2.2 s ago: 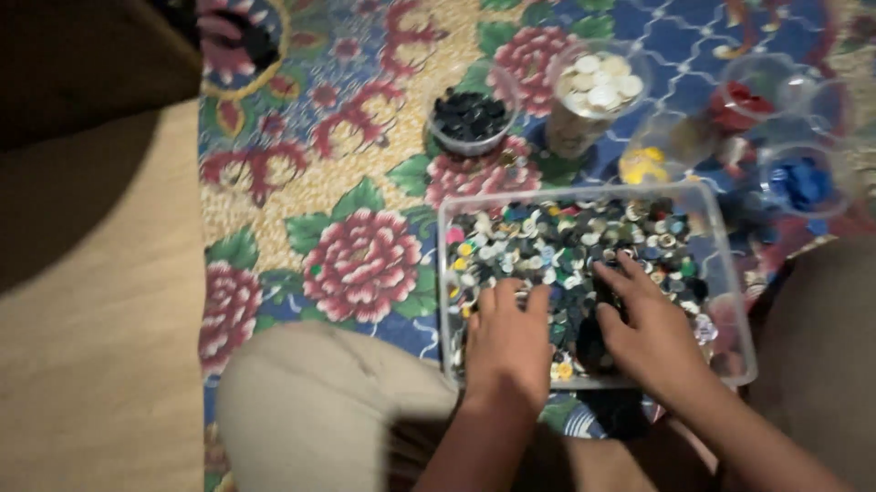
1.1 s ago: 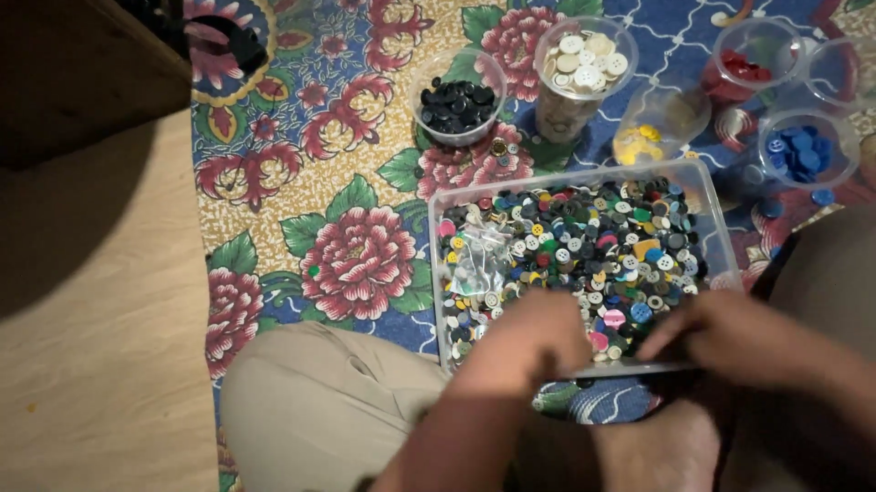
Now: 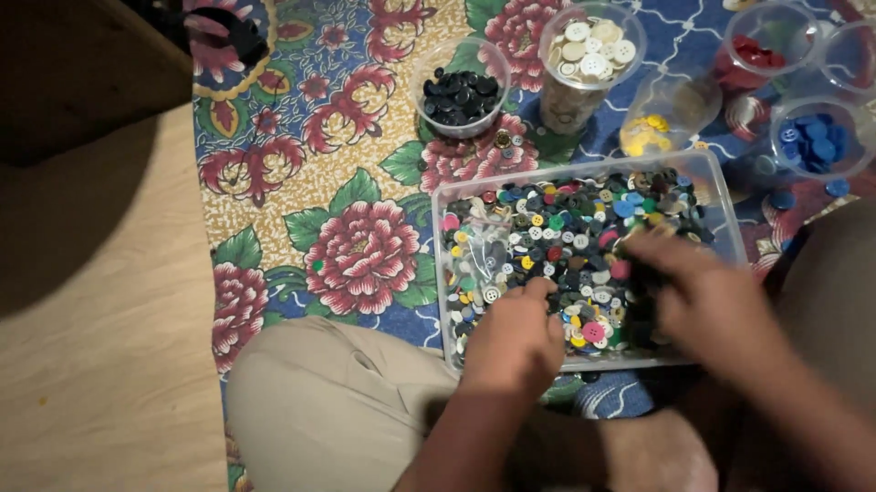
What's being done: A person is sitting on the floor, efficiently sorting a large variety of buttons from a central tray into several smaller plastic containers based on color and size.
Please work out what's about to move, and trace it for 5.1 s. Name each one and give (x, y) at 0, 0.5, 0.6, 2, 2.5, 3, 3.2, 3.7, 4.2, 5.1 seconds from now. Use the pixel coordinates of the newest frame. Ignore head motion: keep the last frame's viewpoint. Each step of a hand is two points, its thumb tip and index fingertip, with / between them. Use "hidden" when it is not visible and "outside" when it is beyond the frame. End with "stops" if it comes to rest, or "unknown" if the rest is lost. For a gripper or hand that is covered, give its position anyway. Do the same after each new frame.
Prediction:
small yellow button: hidden hidden hidden (602, 274) (627, 263) (660, 273) (673, 281) (618, 301) (690, 114) hidden
left hand: (548, 324)/(549, 288) (570, 304)/(582, 289) (554, 306)/(570, 288) (576, 296)/(584, 276) (573, 299)/(579, 284) (579, 291)/(587, 287) (592, 293)/(591, 297) (614, 320)/(618, 314) (512, 342)/(521, 285) (569, 311)/(586, 297)
right hand: (669, 292)/(633, 244) (684, 305)/(640, 268) (691, 299)/(658, 255) (617, 284)/(620, 280) (641, 273)/(645, 268) (672, 281)/(664, 279) (683, 290)/(671, 255) (644, 280)/(614, 285) (760, 87)/(757, 99) (729, 305)/(664, 280)

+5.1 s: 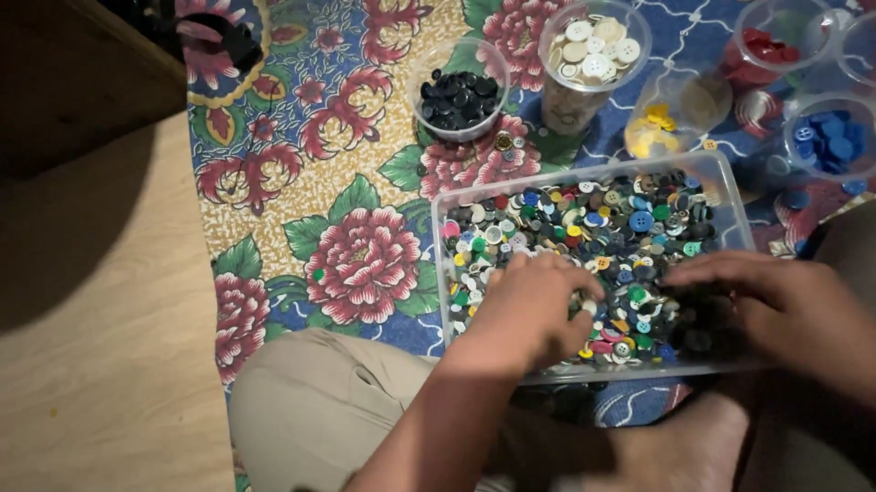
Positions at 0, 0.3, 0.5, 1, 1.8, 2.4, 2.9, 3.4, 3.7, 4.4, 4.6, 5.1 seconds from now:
small yellow button: hidden hidden hidden hidden (529, 313) (517, 341) (532, 347) (531, 343) (535, 339) (550, 277) (544, 274) (530, 267)
left hand: (579, 320)/(597, 303) (575, 330)/(548, 358) (567, 292)/(558, 295) (554, 244)/(559, 247) (528, 328)/(527, 311) (517, 354)/(515, 343) (529, 361)/(528, 349) (529, 354)/(527, 345) (537, 345)/(536, 343) (550, 283)/(539, 278) (609, 278)/(602, 274) (529, 278)/(523, 270)
right hand: (749, 312)/(679, 284) (674, 362)/(652, 371) (685, 323)/(655, 335) (715, 264)/(687, 208) (662, 300)/(629, 237) (576, 342)/(554, 308) (604, 344)/(580, 304) (577, 308)/(582, 279) (513, 292)/(505, 267) (630, 311)/(594, 290) (673, 338)/(629, 318) (694, 357)/(642, 335)

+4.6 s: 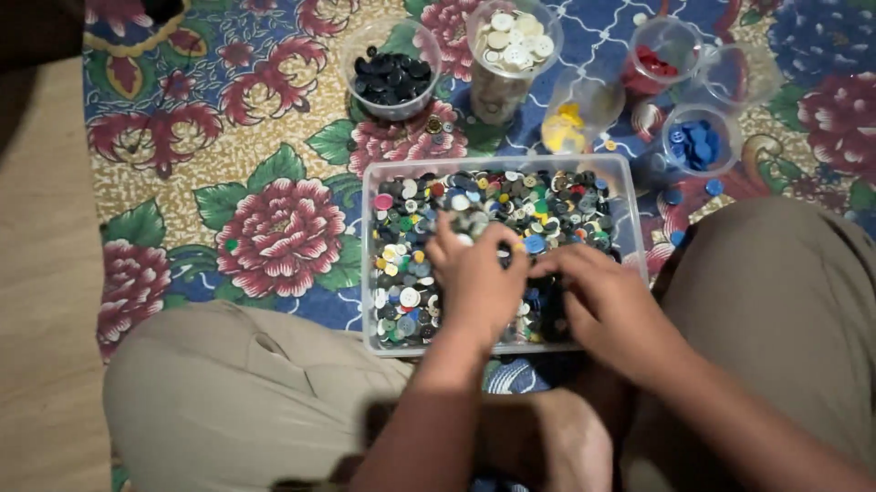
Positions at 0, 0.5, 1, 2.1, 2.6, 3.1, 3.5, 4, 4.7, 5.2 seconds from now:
small yellow button: (466, 244) (453, 239) (481, 243) (390, 247) (407, 248) (438, 244) (463, 241) (495, 237) (625, 129) hidden
small yellow button: hidden hidden hidden hidden hidden hidden hidden (536, 249) (619, 136) hidden
left hand: (522, 249)/(516, 247) (452, 249)/(447, 242) (477, 252)/(482, 247) (393, 251)/(395, 249) (406, 260)/(411, 252) (391, 231)/(395, 242) (401, 237)/(398, 241) (480, 234)/(461, 163) (526, 277)/(517, 233) (511, 274)/(504, 248)
right hand: (572, 299)/(538, 281) (588, 313)/(548, 295) (569, 287)/(540, 278) (445, 234)/(445, 218) (512, 210)/(500, 204) (543, 210)/(531, 211) (598, 206)/(587, 201) (548, 231)/(526, 233) (672, 114)/(649, 108) (605, 215)/(590, 191)

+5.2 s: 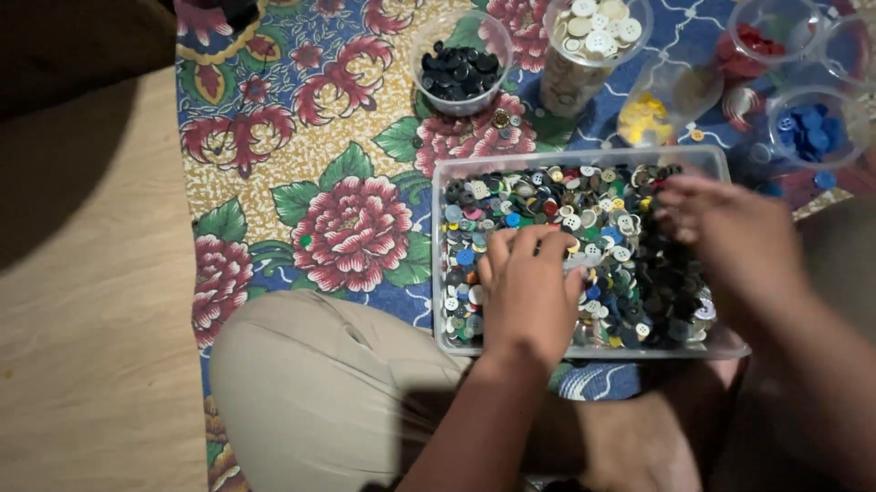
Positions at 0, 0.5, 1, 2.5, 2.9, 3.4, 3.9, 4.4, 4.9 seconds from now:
left hand: (578, 276)/(570, 248) (525, 289)/(515, 241) (531, 300)/(522, 258) (552, 287)/(549, 284) (578, 280)/(561, 299) (599, 336)/(582, 349) (580, 258)/(587, 229) (543, 316)/(549, 304) (552, 301)/(565, 280)
right hand: (688, 212)/(671, 185) (626, 249)/(612, 220) (659, 214)/(655, 193) (686, 295)/(649, 319) (665, 290)/(613, 263) (648, 333)/(603, 335) (715, 278)/(672, 231) (696, 291)/(631, 281) (585, 275)/(585, 254)

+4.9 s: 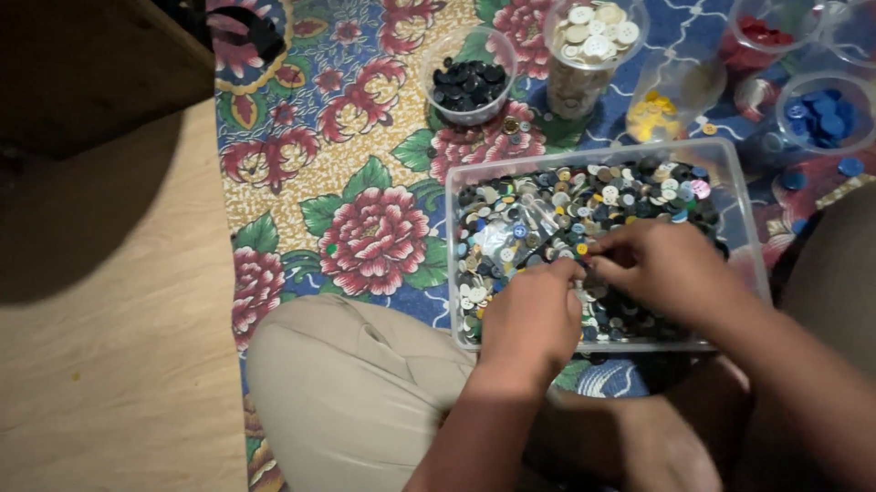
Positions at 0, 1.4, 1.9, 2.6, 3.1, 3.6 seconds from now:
small yellow button: (582, 249) (756, 84) hidden hidden hidden hidden
left hand: (562, 297)/(576, 277) (606, 255)/(614, 246) (580, 277)/(592, 257) (593, 293)/(541, 230) (596, 285)/(590, 232) (560, 314)/(523, 319)
right hand: (600, 271)/(600, 251) (833, 6)/(762, 20) (730, 174)/(700, 158) (681, 292)/(662, 255) (670, 311)/(632, 296) (595, 331)/(553, 318)

